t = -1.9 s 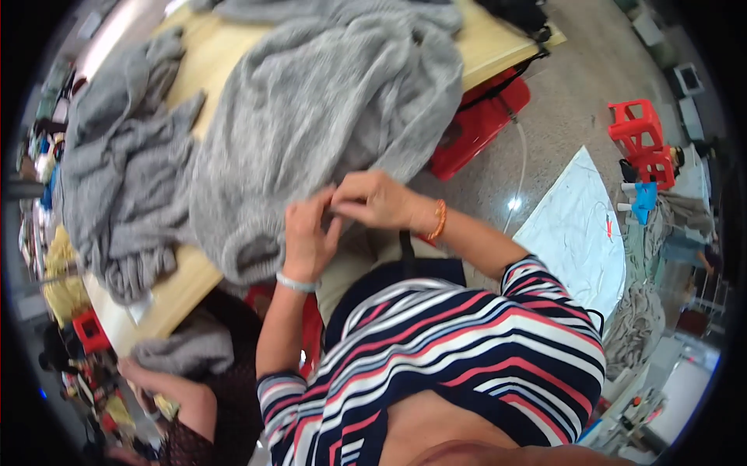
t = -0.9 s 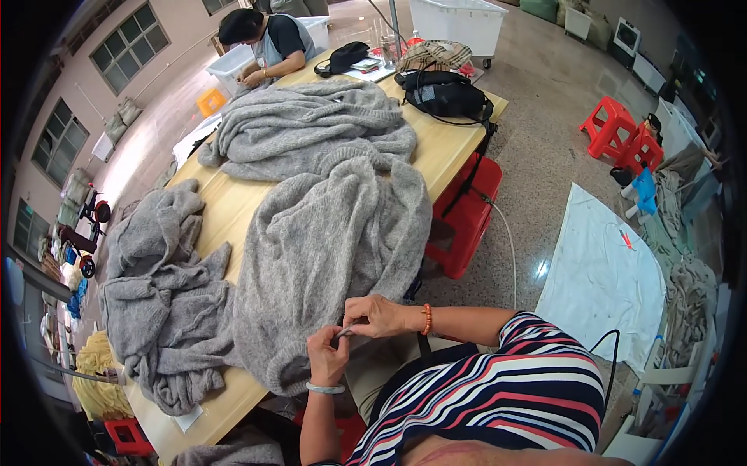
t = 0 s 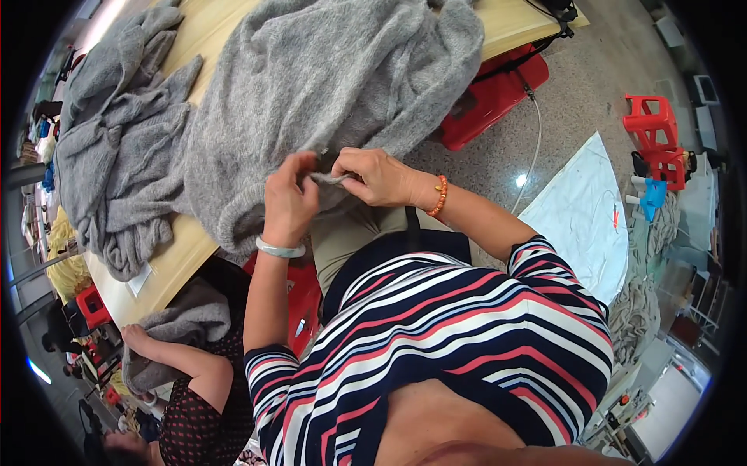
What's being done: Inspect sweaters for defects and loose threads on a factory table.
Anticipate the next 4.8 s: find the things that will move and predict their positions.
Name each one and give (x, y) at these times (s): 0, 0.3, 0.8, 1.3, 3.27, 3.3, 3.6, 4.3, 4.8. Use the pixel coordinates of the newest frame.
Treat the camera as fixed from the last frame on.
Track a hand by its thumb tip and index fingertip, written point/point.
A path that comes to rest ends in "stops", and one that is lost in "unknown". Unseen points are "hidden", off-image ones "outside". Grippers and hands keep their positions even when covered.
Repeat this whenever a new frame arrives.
gray knit buttoned sweater: (321, 99) (323, 94) (333, 83) (329, 76) (324, 94) (323, 95) (321, 92) (329, 91) (330, 90)
left hand: (312, 179)/(317, 164) (317, 145)/(315, 135) (310, 145)/(306, 144) (315, 148)/(315, 151) (310, 165)/(312, 163) (309, 166)/(311, 164) (318, 169)/(319, 167) (343, 169)/(346, 152) (333, 168)/(335, 158)
right hand: (347, 183)/(343, 177) (348, 179)/(343, 173) (334, 166)/(332, 158) (333, 161)/(330, 152) (338, 169)/(334, 165) (338, 170)/(332, 166) (337, 172)/(336, 167) (360, 161)/(359, 156) (357, 159)/(353, 151)

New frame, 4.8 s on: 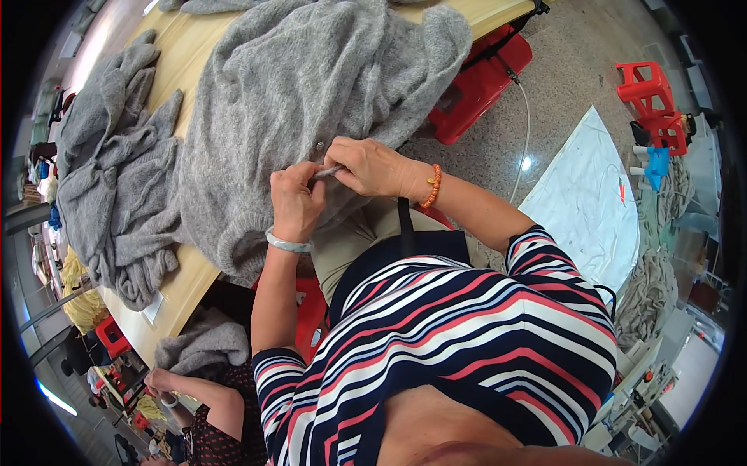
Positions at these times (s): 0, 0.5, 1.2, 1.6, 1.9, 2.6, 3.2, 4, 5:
gray knit buttoned sweater: (306, 107) (312, 95) (302, 90) (317, 83) (322, 79) (308, 87) (302, 95) (283, 116) (404, 187)
left hand: (320, 183)/(321, 173) (307, 158)/(308, 137) (308, 145)/(303, 142) (308, 144)/(311, 149) (300, 142)/(308, 145) (317, 151)/(320, 146) (313, 153)/(314, 151) (292, 183)/(286, 158) (433, 188)/(438, 147)
right hand: (341, 172)/(336, 164) (339, 164)/(337, 156) (331, 163)/(327, 155) (327, 157)/(326, 147) (323, 153)/(317, 138) (334, 154)/(331, 147) (339, 155)/(332, 147) (324, 186)/(316, 166) (441, 117)/(415, 88)

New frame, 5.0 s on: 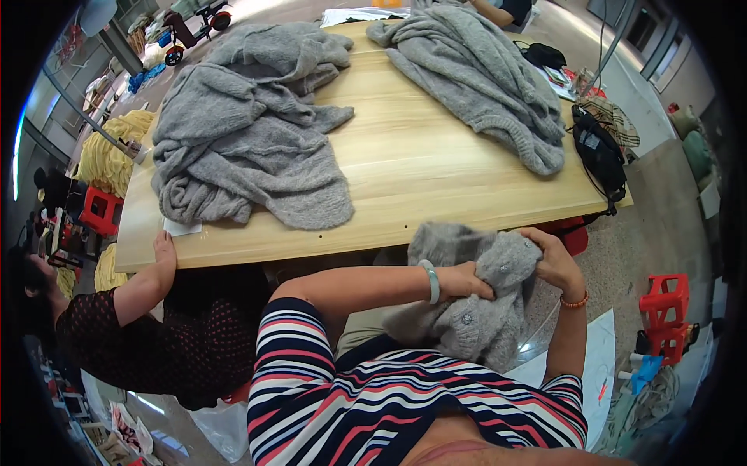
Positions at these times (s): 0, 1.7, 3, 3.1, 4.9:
gray knit buttoned sweater: hidden (332, 185) (454, 213) (455, 213) (502, 158)
left hand: (493, 300)/(505, 277) (483, 267)/(481, 246) (414, 137)/(425, 125) (411, 134)/(419, 126) outside
right hand: (522, 257)/(516, 232) (431, 242)/(425, 207) (603, 251)/(603, 239) (607, 251)/(607, 240) (630, 187)/(636, 172)

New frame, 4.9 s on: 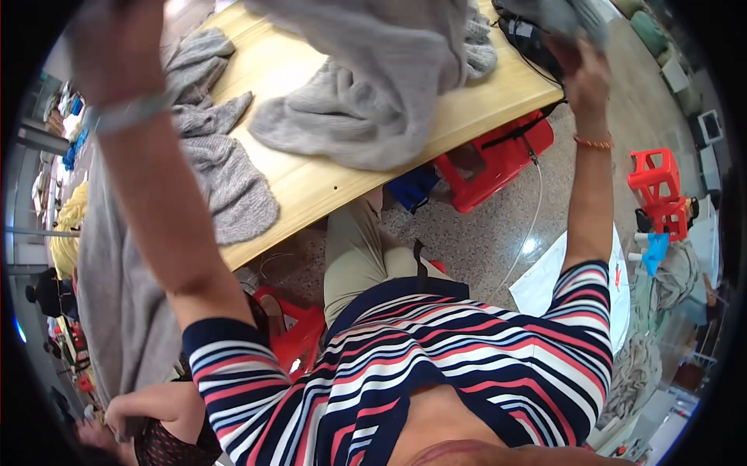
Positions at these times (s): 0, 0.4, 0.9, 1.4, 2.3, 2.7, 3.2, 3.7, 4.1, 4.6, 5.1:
gray knit buttoned sweater: (373, 76) (281, 164) (272, 167) (276, 163) (289, 158) (294, 126) (287, 135) (296, 103) (327, 129) (325, 135) (318, 141)
left hand: outside (222, 236)/(193, 222) (277, 270)/(279, 261) (283, 263)/(278, 244) (144, 241)/(142, 238) (199, 153)/(193, 146) (189, 156)/(184, 156) (165, 229)/(159, 223) (278, 221)/(268, 212) (296, 237)/(297, 234) (288, 238)/(291, 236)
right hand: (567, 47)/(568, 29) (368, 125)/(357, 97) (379, 129)/(362, 108) (320, 274)/(288, 246) (458, 94)/(439, 79) (390, 48)/(364, 37) (354, 73)/(357, 67) outside (462, 62)/(452, 43) (310, 221)/(299, 218) (299, 240)/(300, 231)

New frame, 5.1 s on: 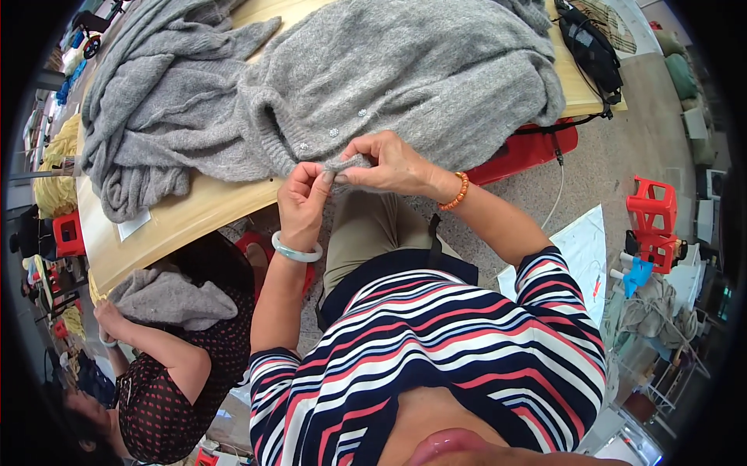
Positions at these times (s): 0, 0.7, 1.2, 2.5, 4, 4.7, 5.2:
gray knit buttoned sweater: (397, 84) (417, 71) (428, 63) (414, 66) (412, 73) (405, 83) (409, 87)
left hand: (330, 174)/(332, 174) (295, 146)/(289, 146) (315, 147)/(312, 155) (323, 144)/(320, 149) (325, 161)/(328, 158) (323, 158)/(325, 154) (323, 156)/(326, 152)
right hand: (343, 180)/(344, 170) (341, 186)/(337, 172) (333, 178)/(329, 164) (343, 159)/(335, 141) (350, 165)/(342, 154) (350, 157)/(340, 150) (347, 157)/(340, 152)

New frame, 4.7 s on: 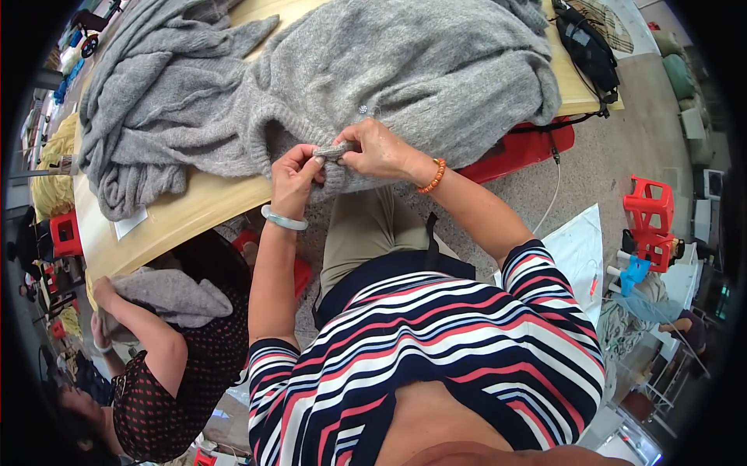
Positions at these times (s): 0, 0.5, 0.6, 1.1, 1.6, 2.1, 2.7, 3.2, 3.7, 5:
left hand: (320, 157)/(323, 152) (321, 155)/(324, 151) (321, 155)/(324, 151) (323, 158)/(325, 154) (321, 155)/(323, 152) (323, 156)/(323, 151) (328, 168)/(322, 163) (332, 167)/(325, 162) (319, 171)/(313, 162) (338, 169)/(335, 158)

